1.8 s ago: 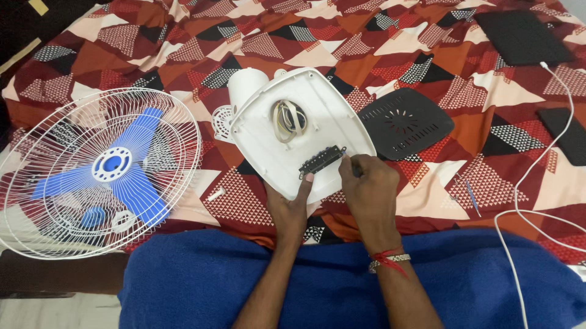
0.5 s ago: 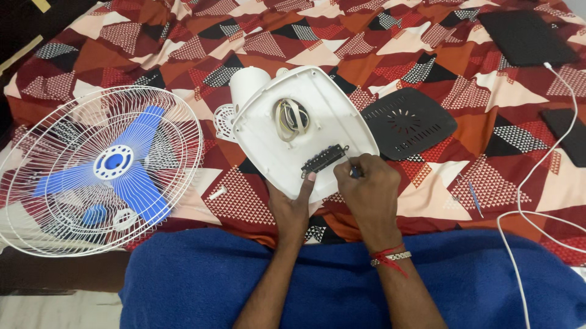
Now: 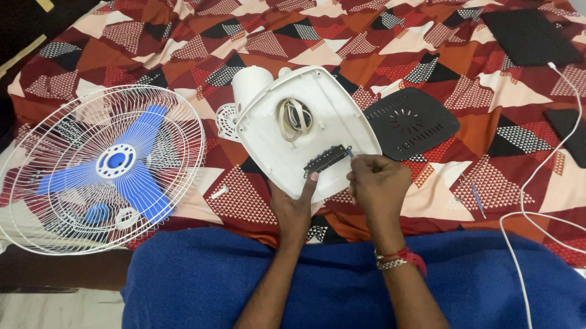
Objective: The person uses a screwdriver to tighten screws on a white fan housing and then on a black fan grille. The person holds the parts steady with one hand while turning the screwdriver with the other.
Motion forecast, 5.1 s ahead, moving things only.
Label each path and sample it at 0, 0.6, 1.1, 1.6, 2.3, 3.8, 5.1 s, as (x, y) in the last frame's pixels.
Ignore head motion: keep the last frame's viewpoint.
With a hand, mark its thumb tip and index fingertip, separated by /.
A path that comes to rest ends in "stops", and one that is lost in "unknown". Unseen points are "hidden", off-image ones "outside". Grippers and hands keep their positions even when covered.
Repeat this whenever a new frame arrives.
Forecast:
small blue screwdriver: (352, 157) (354, 170) (355, 158) (358, 166) (359, 170) (352, 158) (359, 170)

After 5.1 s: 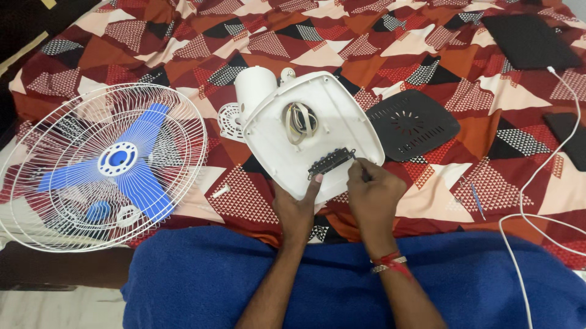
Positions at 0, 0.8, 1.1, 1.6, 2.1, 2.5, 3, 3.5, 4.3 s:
right hand: (354, 162)/(355, 159) (359, 159)/(352, 162) (356, 157)/(359, 173) (349, 161)/(359, 165) (355, 162)/(350, 167) (350, 162)/(362, 161) (349, 161)/(358, 168) (358, 160)/(351, 163) (351, 161)/(358, 166)

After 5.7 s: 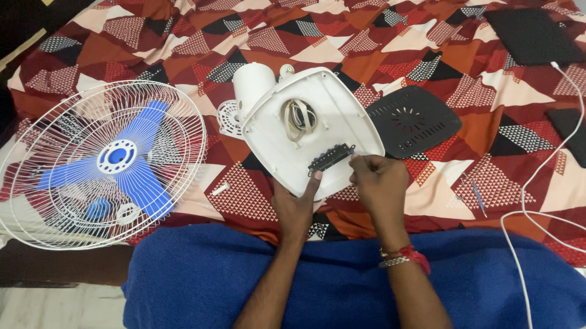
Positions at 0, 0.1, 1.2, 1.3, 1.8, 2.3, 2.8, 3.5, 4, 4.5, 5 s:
white fan housing: (311, 133) (312, 134) (302, 139) (302, 138) (303, 138) (305, 142) (303, 145) (306, 144) stops
small blue screwdriver: (354, 158) (355, 158) (346, 161) (346, 163) (350, 168) (360, 175) (349, 170) (350, 179) (350, 178) (354, 171) (355, 167)
left hand: (319, 175)/(296, 167) (318, 174)/(298, 166) (302, 172)/(298, 171) (301, 172)/(299, 171) (302, 173)/(300, 172) (304, 175)/(302, 173) (302, 176)/(300, 174) (307, 176)/(302, 174) stops
right hand: (354, 157)/(351, 169) (354, 157)/(351, 170) (348, 159)/(353, 163) (342, 164)/(352, 171) (344, 159)/(353, 170) (355, 160)/(352, 165) (343, 167)/(356, 173) (350, 163)/(346, 173) (352, 165)/(350, 171) (352, 171)/(356, 170) (360, 171)/(360, 169)

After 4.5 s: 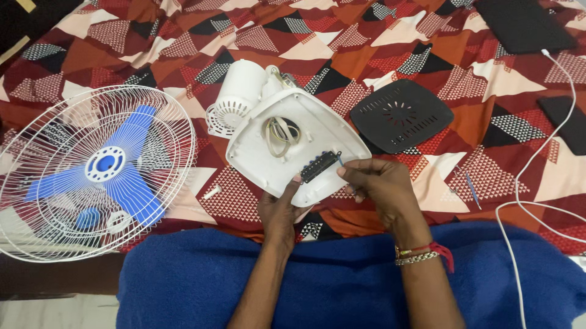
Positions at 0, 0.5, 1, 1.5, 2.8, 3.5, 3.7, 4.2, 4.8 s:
white fan housing: (297, 145) (298, 146) (298, 145) (299, 146) (291, 134) stops
small blue screwdriver: (345, 170) (346, 166) (348, 180) (344, 165) (400, 162) (411, 172) (411, 171) (405, 178) (405, 178)
right hand: (341, 171)/(346, 169) (350, 170)/(350, 168) (343, 164)/(342, 169) (343, 165)/(348, 167) (405, 159)/(400, 157) (403, 173)/(417, 162) (407, 172)/(421, 162) (477, 183)/(483, 181) (473, 179)/(481, 178)

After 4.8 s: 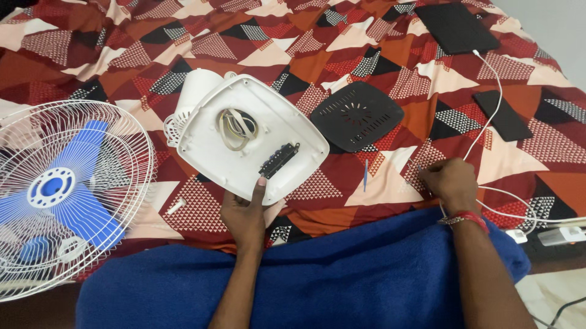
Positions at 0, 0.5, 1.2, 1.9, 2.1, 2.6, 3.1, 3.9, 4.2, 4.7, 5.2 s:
white fan housing: (251, 138) (256, 134) (259, 121) stops
left hand: (261, 180)/(254, 175) (258, 182)/(251, 173) (262, 186)/(254, 169) (264, 187)/(256, 170) (266, 188)/(258, 171) (268, 189)/(258, 173) (268, 189)/(258, 173) (258, 188)/(255, 173) stops
right hand: (422, 172)/(428, 171) (398, 158)/(402, 158) (271, 178)/(275, 170) (273, 171)/(295, 169) (274, 170)/(297, 166) (273, 169)/(294, 165) (271, 170)/(282, 175) (268, 177)/(271, 167) (266, 175)/(273, 167) stops

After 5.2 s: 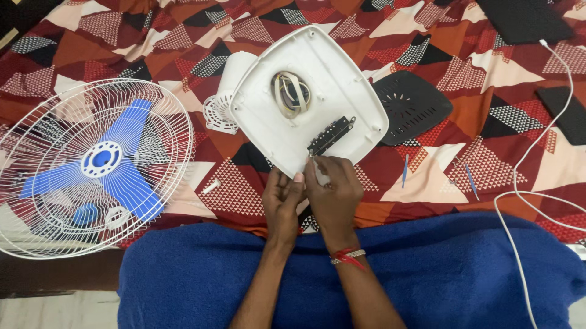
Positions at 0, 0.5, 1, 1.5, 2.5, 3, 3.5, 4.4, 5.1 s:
white fan housing: (307, 105) (302, 104) (301, 106) (300, 107) (303, 107) (305, 107) (310, 107) (314, 108) (317, 112)
small blue screwdriver: (405, 171) (406, 168) (403, 166) (388, 160) (318, 182) (318, 184) (320, 186) (324, 185) (324, 172)
left hand: (299, 173)/(297, 157) (287, 167)/(296, 162) (286, 167)/(295, 157) (286, 169)/(293, 158) (291, 171)/(283, 149) (294, 171)/(285, 148) (297, 173)/(289, 148) (300, 175)/(293, 148) (302, 174)/(301, 155)
right hand: (310, 163)/(318, 157) (404, 170)/(416, 165) (409, 173)/(413, 166) (392, 157)/(393, 150) (311, 174)/(311, 161) (312, 176)/(310, 163) (315, 177)/(314, 163) (318, 175)/(318, 161) (322, 173)/(329, 173)

